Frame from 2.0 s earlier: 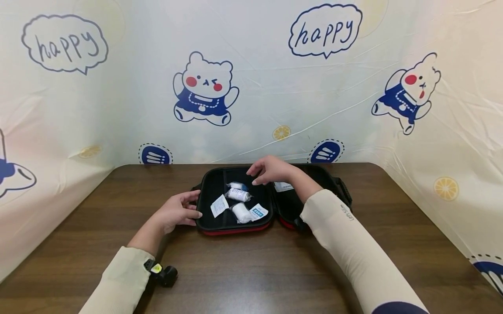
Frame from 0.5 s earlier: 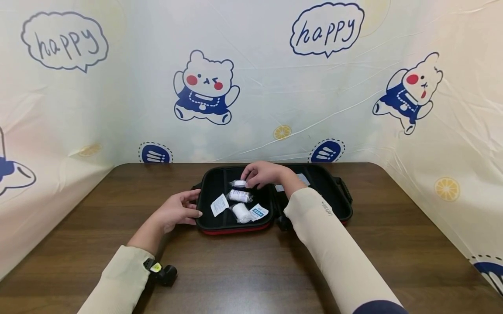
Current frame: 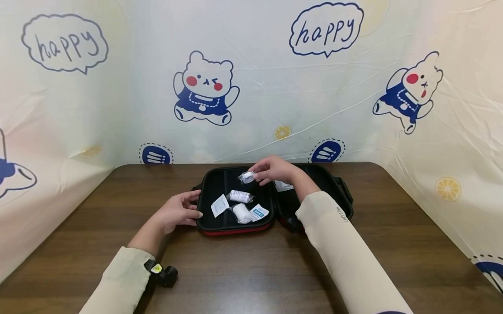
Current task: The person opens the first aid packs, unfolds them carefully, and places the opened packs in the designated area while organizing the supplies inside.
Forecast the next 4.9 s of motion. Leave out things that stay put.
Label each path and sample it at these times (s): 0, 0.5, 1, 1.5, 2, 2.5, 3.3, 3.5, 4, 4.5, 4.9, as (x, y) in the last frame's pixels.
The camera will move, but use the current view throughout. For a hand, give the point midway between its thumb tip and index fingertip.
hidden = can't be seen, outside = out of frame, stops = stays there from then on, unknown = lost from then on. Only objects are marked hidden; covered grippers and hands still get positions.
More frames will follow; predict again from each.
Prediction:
small wrapped tape roll: (247, 177) (264, 174) (286, 172) (310, 174) (328, 184) (324, 191) (311, 194) (308, 194) stops
right hand: (244, 175) (262, 172) (283, 170) (306, 171) (324, 181) (319, 188) (313, 190) (312, 191) (309, 190) (310, 185) (303, 183)

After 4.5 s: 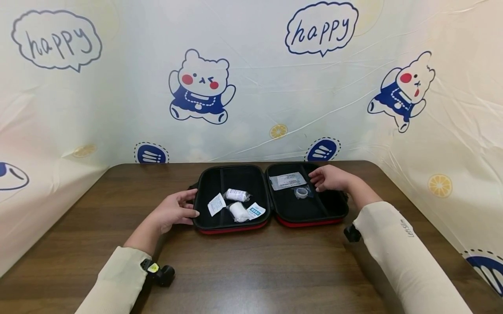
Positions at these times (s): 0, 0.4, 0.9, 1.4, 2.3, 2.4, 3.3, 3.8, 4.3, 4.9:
plain white wrapped gauze roll: (238, 212) (238, 212) (238, 212) (238, 212) (237, 211) (238, 211) (240, 212) (241, 208) (254, 200) (276, 197)
right hand: (306, 184) (299, 182) (281, 185) (260, 192) (230, 211) (228, 212) (233, 214) (241, 210) (255, 200) (278, 193)

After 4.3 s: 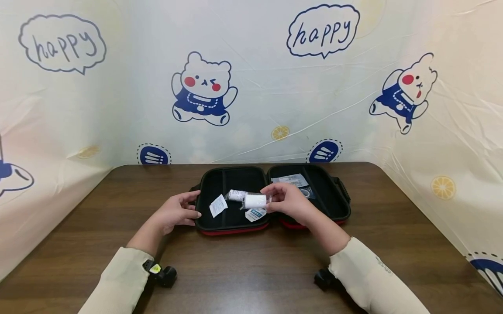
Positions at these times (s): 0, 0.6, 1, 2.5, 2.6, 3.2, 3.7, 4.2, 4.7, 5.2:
plain white wrapped gauze roll: (255, 201) (278, 198) (291, 195) (336, 195) (335, 199) (331, 204) (317, 208) (310, 209) stops
left hand: (193, 204) (193, 203) (193, 203) (193, 203) (193, 203) (193, 203) (193, 202) (193, 202) (193, 202) (183, 195)
right hand: (256, 201) (279, 194) (292, 192) (334, 191) (333, 195) (327, 202) (319, 203) (314, 203) (318, 202) (335, 189)

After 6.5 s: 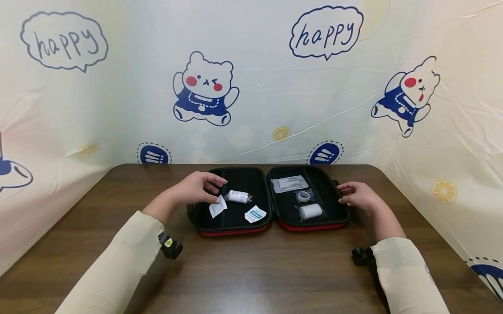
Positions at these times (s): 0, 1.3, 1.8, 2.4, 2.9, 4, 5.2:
white square wipe packet: (218, 207) (217, 188) (214, 181) (211, 177) (213, 182) (224, 183) (231, 183)
left hand: (215, 193) (207, 184) (207, 175) (201, 171) (204, 177) (212, 180) (216, 181)

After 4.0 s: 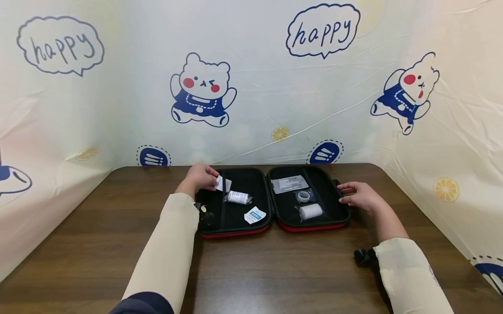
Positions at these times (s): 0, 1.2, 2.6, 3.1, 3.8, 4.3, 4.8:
left hand: (211, 181) (216, 183) (218, 178) (227, 189) (228, 199) (225, 200) (219, 199)

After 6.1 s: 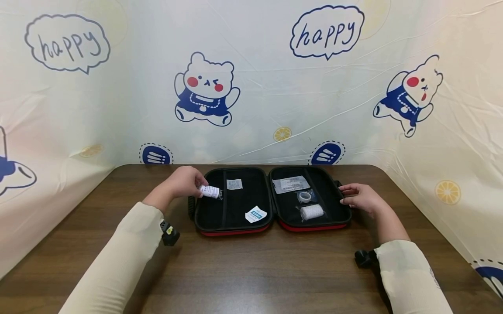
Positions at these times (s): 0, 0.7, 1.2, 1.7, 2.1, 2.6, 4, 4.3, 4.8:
wrapped bandage roll with printed text: (210, 191) (220, 195) (229, 196) (230, 197) (235, 195) (239, 196) (244, 195) (244, 195) hidden
left hand: (197, 192) (206, 196) (214, 197) (212, 198) (216, 196) (217, 194) (232, 196) (237, 202) (241, 209)

